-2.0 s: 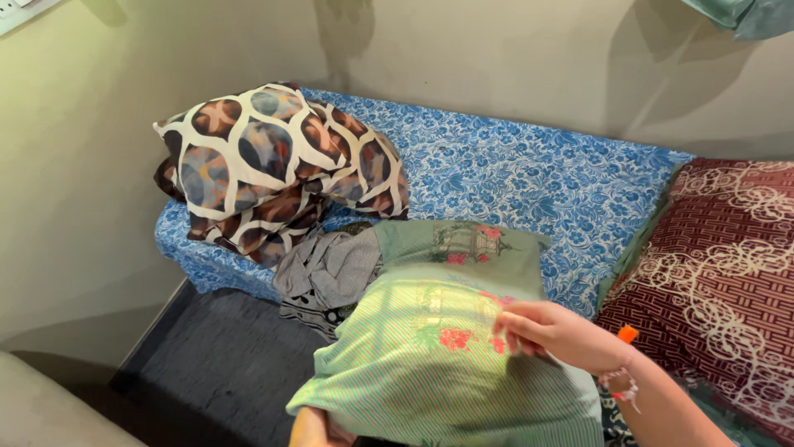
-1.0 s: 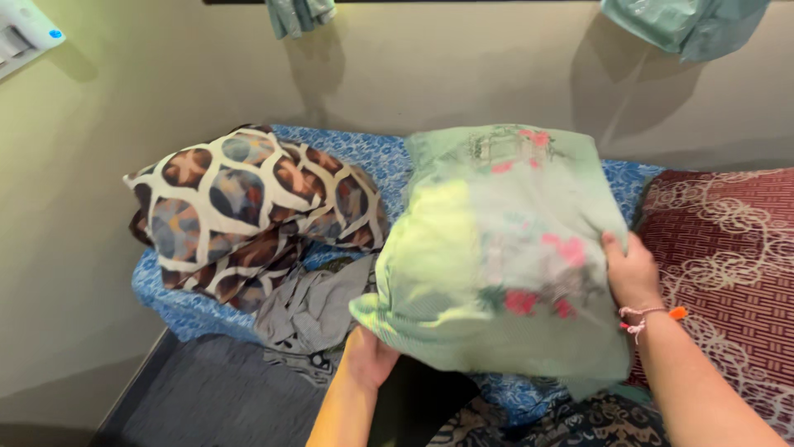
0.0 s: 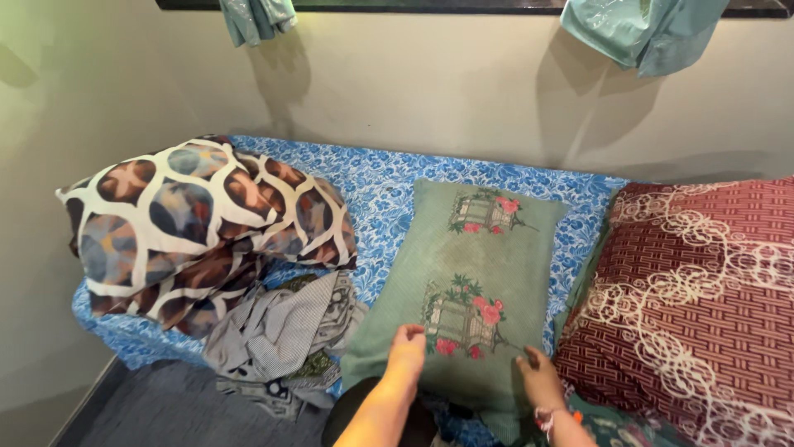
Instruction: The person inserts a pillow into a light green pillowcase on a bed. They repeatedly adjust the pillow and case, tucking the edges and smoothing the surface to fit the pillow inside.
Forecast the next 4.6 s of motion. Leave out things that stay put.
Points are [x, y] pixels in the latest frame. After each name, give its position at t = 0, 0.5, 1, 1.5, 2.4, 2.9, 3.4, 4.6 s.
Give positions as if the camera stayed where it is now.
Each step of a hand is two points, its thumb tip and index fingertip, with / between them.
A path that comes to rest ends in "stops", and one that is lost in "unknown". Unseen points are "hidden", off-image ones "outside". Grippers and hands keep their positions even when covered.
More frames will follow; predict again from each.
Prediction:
pillow in light green floral pillowcase: [468, 292] [469, 280] [484, 276] [477, 283] [480, 285] [481, 291] [475, 287] [472, 282]
left hand: [421, 334]/[420, 327] [455, 331]/[438, 305] [485, 322]/[480, 286] [485, 336]/[471, 301] [450, 376]/[456, 329] [478, 345]/[461, 302] [475, 385]/[469, 314] [479, 369]/[467, 306]
right hand: [514, 350]/[525, 339] [525, 333]/[547, 319] [478, 358]/[498, 304] [467, 367]/[482, 311] [504, 359]/[526, 341] [536, 352]/[550, 356] [474, 325]/[481, 299] [513, 265]/[543, 256]

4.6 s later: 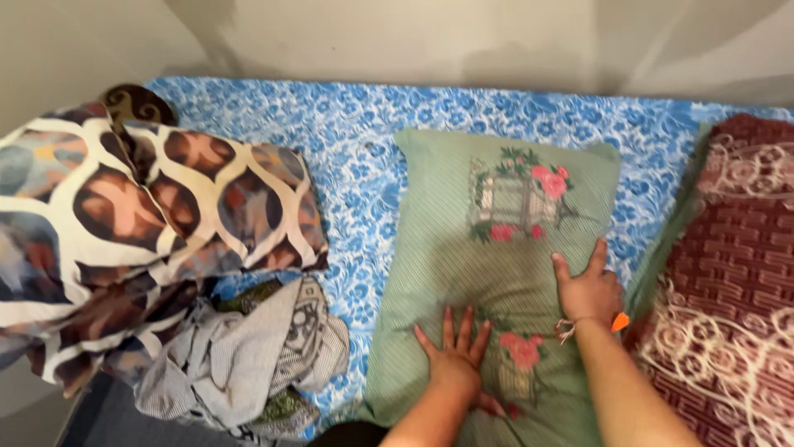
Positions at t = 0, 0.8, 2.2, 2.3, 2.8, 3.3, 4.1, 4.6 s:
pillow in light green floral pillowcase: [494, 286] [503, 304] [542, 303] [540, 304] [539, 307] [538, 310] [537, 342] outside
left hand: [498, 418]/[486, 322] [498, 422]/[474, 348] [456, 404]/[429, 355] [460, 412]/[436, 355] [422, 390]/[413, 359] [421, 381]/[416, 376] [425, 411]/[428, 396] outside
right hand: [555, 260]/[602, 244] [561, 356]/[618, 333] outside/[512, 383] [509, 443]/[504, 386] [509, 442]/[498, 425] outside/[547, 433] outside outside

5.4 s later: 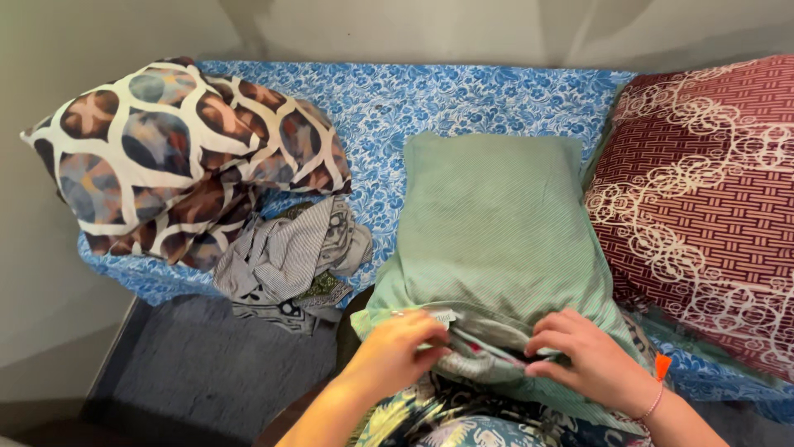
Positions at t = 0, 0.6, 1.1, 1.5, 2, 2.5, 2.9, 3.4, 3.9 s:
pillow in light green floral pillowcase: [494, 261] [503, 260] [500, 257] [498, 254] [501, 251] [496, 246] [503, 244] [501, 243] [482, 252]
left hand: [445, 354]/[443, 335] [443, 333]/[426, 331] [382, 305]/[387, 290] [386, 303]/[390, 255] [367, 312]/[380, 273] [362, 317]/[377, 287] [384, 307]/[395, 281] [360, 327]/[383, 300] [319, 305]/[336, 295]
right hand: [530, 374]/[525, 351] [561, 353]/[574, 349] [589, 337]/[592, 317] [566, 310]/[569, 287] [471, 306]/[468, 298] [474, 285]/[478, 274] [434, 296]/[442, 282] [458, 285]/[458, 265] [546, 320]/[522, 287]

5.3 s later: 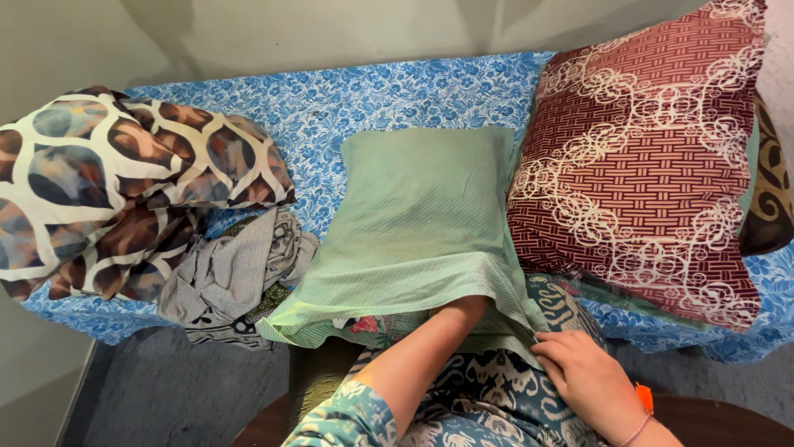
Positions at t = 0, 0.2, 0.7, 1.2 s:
pillow in light green floral pillowcase: [419, 242] [418, 243] [420, 248] [379, 242]
left hand: [503, 275]/[504, 265] [490, 289]/[494, 280] [437, 374]/[439, 323] [353, 269]/[363, 249]
right hand: [538, 362]/[537, 348] [523, 375]/[535, 338] [545, 338]/[532, 324] [493, 313]/[502, 239]

